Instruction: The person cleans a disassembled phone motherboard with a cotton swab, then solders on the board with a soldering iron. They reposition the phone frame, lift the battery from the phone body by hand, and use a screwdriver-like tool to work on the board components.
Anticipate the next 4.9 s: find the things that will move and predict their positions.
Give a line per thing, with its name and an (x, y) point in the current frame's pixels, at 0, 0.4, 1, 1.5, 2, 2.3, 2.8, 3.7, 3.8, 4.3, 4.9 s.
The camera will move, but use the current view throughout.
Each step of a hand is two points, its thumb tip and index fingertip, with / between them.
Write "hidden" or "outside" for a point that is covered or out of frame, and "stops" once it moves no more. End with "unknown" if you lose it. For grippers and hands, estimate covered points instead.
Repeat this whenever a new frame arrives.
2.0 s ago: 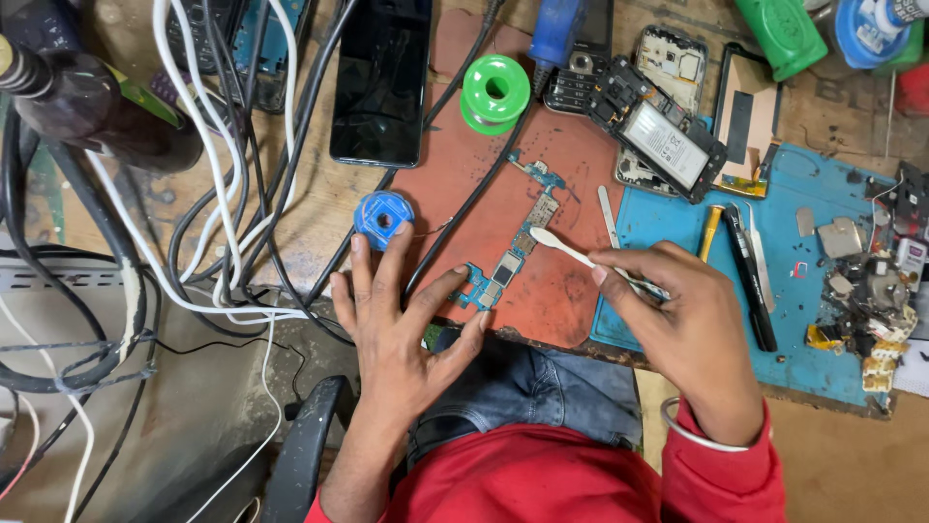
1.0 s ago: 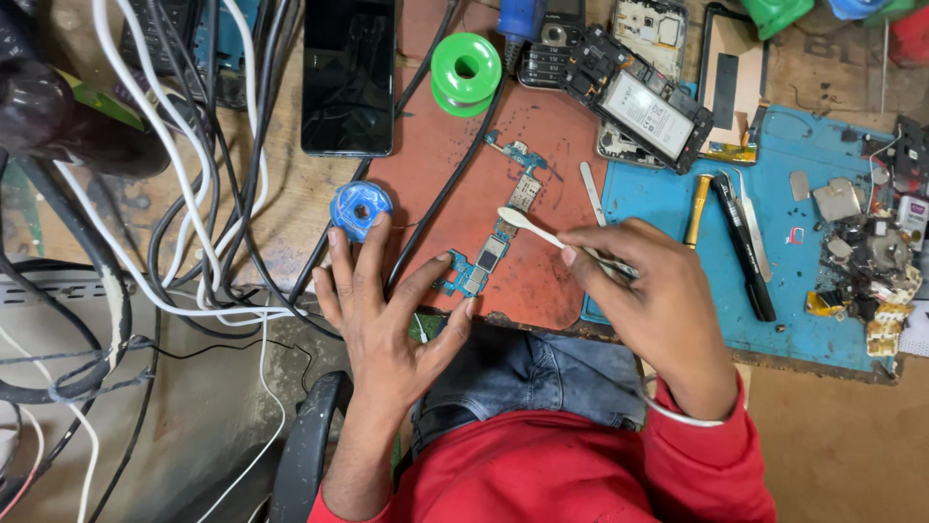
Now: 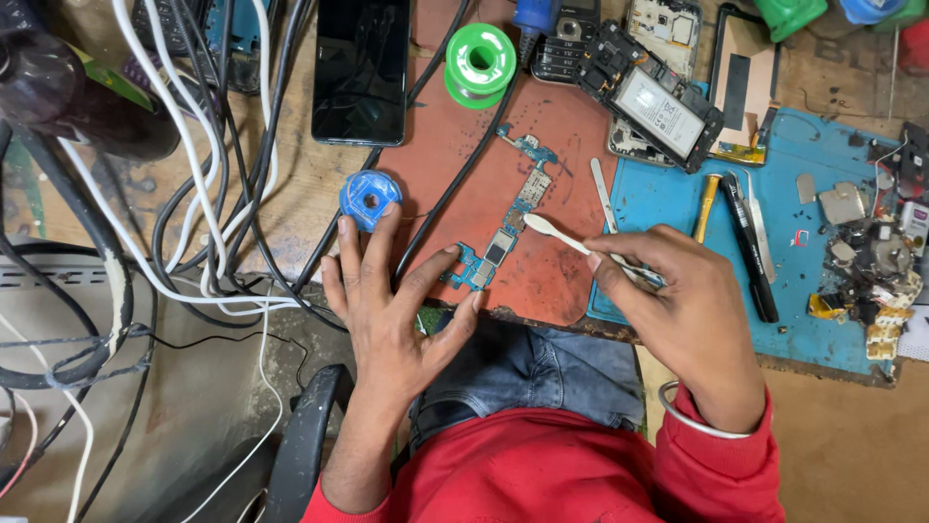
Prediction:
white toothbrush: (595, 256) (578, 266) (539, 271) (529, 265) (524, 286) (530, 287) (534, 287) (573, 280) (574, 279) (575, 271) (561, 271)
blue phone motherboard: (512, 221) (507, 224) (493, 222) (485, 218) (489, 218) (495, 217) (499, 217) (523, 218) (524, 218) (528, 209) (520, 213)
left hand: (477, 299)/(451, 256) (473, 298)/(447, 257) (460, 290)/(436, 251) (453, 287)/(429, 249) (454, 288)/(430, 249) (458, 290)/(434, 250) (461, 292)/(438, 250) (483, 303)/(457, 257) (483, 302)/(457, 256) (487, 293)/(460, 249) (482, 290)/(457, 244)
right hand: (591, 263)/(591, 238) (578, 276)/(575, 252) (539, 279)/(536, 260) (523, 279)/(519, 259) (523, 295)/(521, 271) (540, 288)/(540, 267) (536, 293)/(537, 272) (572, 288)/(578, 268) (570, 285)/(576, 268) (571, 277)/(577, 259) (561, 278)/(569, 261)

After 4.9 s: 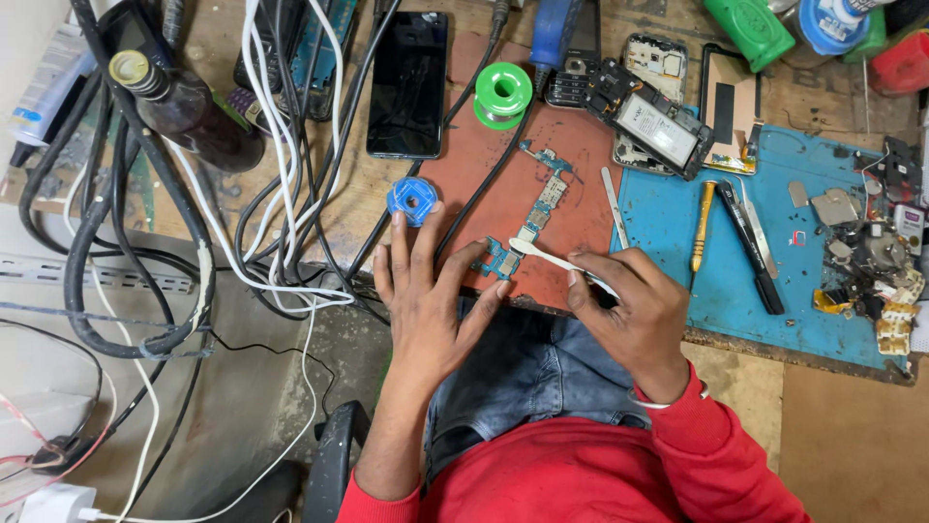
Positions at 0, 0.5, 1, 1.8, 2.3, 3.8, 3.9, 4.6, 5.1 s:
white toothbrush: (572, 267) (579, 262) (561, 269) (551, 270) (547, 269) (548, 271) (552, 273) (546, 285) (563, 267)
left hand: (504, 287)/(481, 247) (498, 289)/(477, 249) (490, 283)/(468, 244) (491, 290)/(469, 248) (490, 292)/(469, 249) (486, 273)/(462, 247) (489, 273)/(465, 250) stops
right hand: (572, 274)/(578, 257) (580, 268)/(589, 252) (560, 274)/(564, 257) (551, 281)/(552, 266) (552, 281)/(550, 265) (545, 282)/(555, 265) (557, 280)/(565, 266) (560, 284)/(568, 274) (570, 266)/(578, 255)

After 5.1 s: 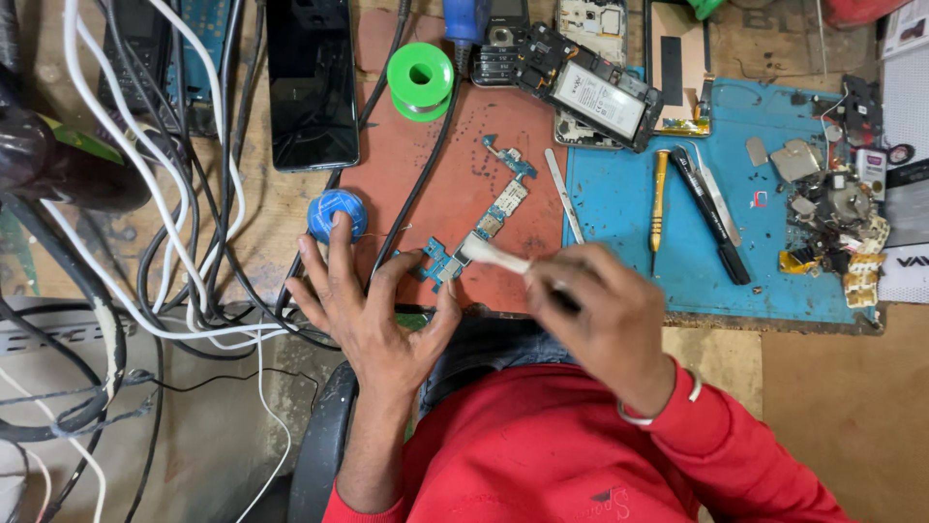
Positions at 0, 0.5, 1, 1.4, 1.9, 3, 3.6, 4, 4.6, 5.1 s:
white toothbrush: (530, 269) (584, 237) (694, 216) (711, 213) (708, 213) (708, 213) (709, 214) (707, 210) (617, 256) (484, 263)
left hand: (447, 282)/(418, 263) (450, 285)/(401, 245) (453, 291)/(395, 243) (454, 294)/(393, 254) (450, 310)/(451, 302) (464, 316)/(418, 256) (464, 312)/(418, 257) (465, 312)/(419, 257) stops
right hand: (538, 264)/(546, 252) (584, 247)/(599, 229) (689, 236)/(701, 230) (704, 236)/(716, 226) (620, 260)/(640, 250) (625, 254)/(637, 254) (712, 241)/(733, 231) (698, 237)/(722, 222) (617, 275)/(628, 244) (490, 300)/(483, 264)

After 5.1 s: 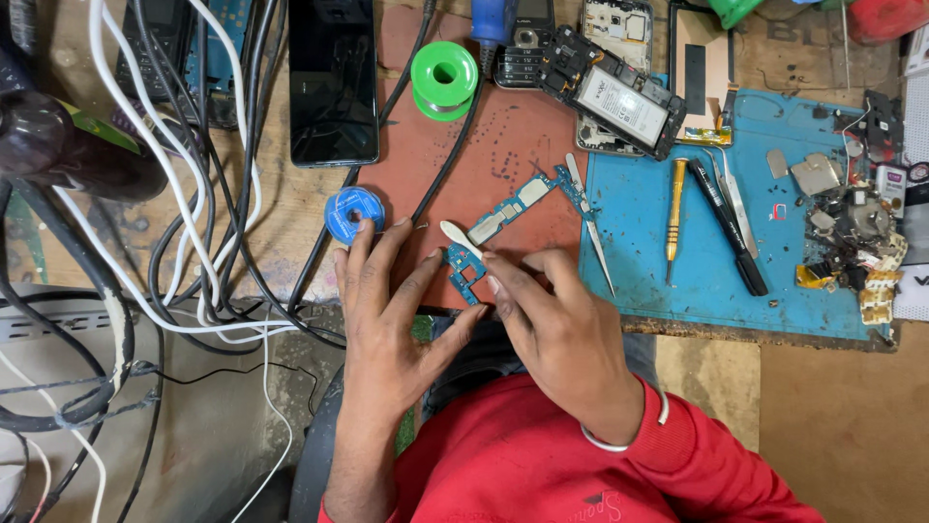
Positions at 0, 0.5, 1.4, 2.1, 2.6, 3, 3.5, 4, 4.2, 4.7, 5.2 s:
white toothbrush: (498, 266) (518, 291) (513, 297) (508, 273) (493, 293) (499, 281) (571, 303) (659, 80) (640, 88) (743, 62) (759, 87)
black phone housing with battery: (613, 93) (613, 93) (613, 93) (613, 93) (613, 93) (613, 93) (613, 93) (612, 91) (607, 87) (689, 57) (717, 98)
left hand: (476, 314)/(439, 258) (478, 314)/(439, 258) (475, 312)/(436, 257) (475, 312)/(436, 255) (477, 313)/(430, 277) (478, 309)/(425, 251) (480, 313)/(437, 249) (464, 289)/(440, 248) (451, 285)/(439, 248) stops
right hand: (502, 302)/(496, 266) (515, 305)/(509, 272) (507, 316)/(500, 277) (511, 301)/(506, 267) (499, 314)/(492, 282) (503, 303)/(493, 271) (570, 317)/(572, 273) (608, 150)/(672, 51) (599, 141)/(654, 33) (668, 112)/(765, 17) (707, 116)/(769, 69)

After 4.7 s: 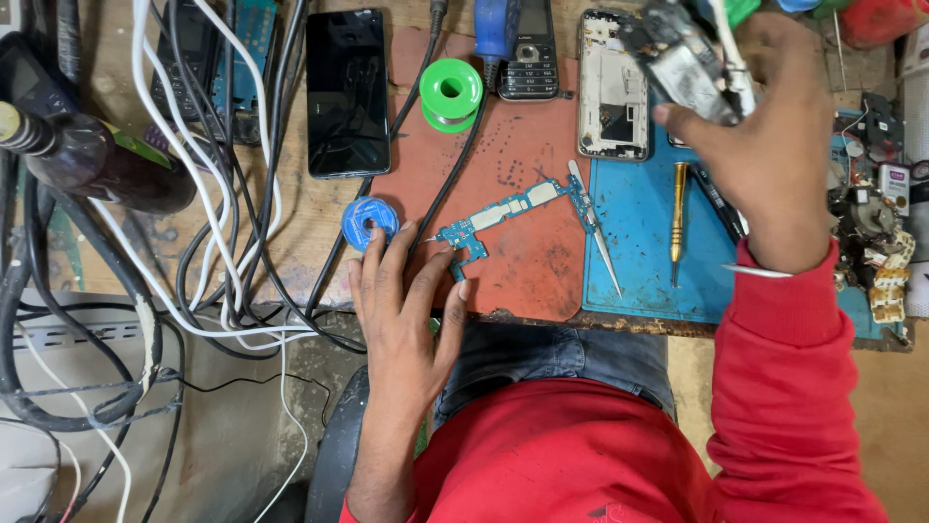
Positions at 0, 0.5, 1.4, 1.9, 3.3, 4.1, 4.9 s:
white toothbrush: (737, 70) (755, 93) (681, 69) (673, 70) (628, 198) (627, 306) (584, 279)
black phone housing with battery: (682, 65) (713, 104) stops
white phone frame: (613, 84) (613, 84) (615, 83) (611, 64) (519, 255) (532, 249) (530, 252)
left hand: (461, 291)/(448, 255) (460, 291)/(447, 255) (461, 290)/(448, 254) (463, 289)/(448, 253) (486, 304)/(398, 233) (388, 79)/(310, 25) (496, 301)/(455, 193)
right hand: (667, 119)/(756, 27) (706, 123)/(765, 76) (623, 126)/(682, 105) (643, 113)/(683, 100) (569, 226)/(608, 205) (582, 267)/(632, 300) (583, 281)/(602, 267)

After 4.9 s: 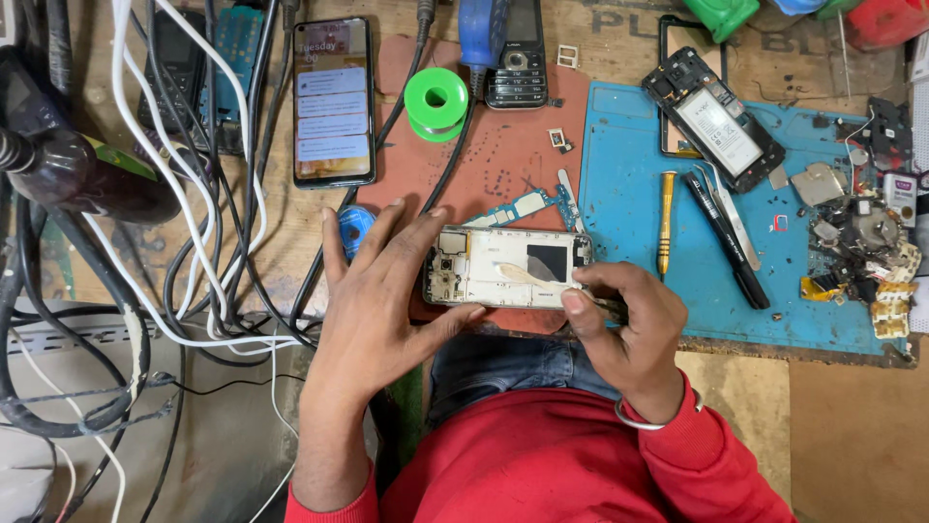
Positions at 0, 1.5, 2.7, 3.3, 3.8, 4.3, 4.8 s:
white toothbrush: (570, 291) (541, 287) (571, 229) (703, 219) (682, 217) stops
left hand: (481, 312)/(439, 204) (484, 319)/(403, 208) (479, 318)/(406, 214) (477, 321)/(408, 222) (486, 325)/(413, 214) (462, 297)/(339, 225) (413, 331)/(314, 283)
right hand: (569, 293)/(589, 279) (534, 286)/(541, 272) (566, 236)/(580, 222) (697, 232)/(719, 215) (661, 36)/outside (508, 10)/outside unknown

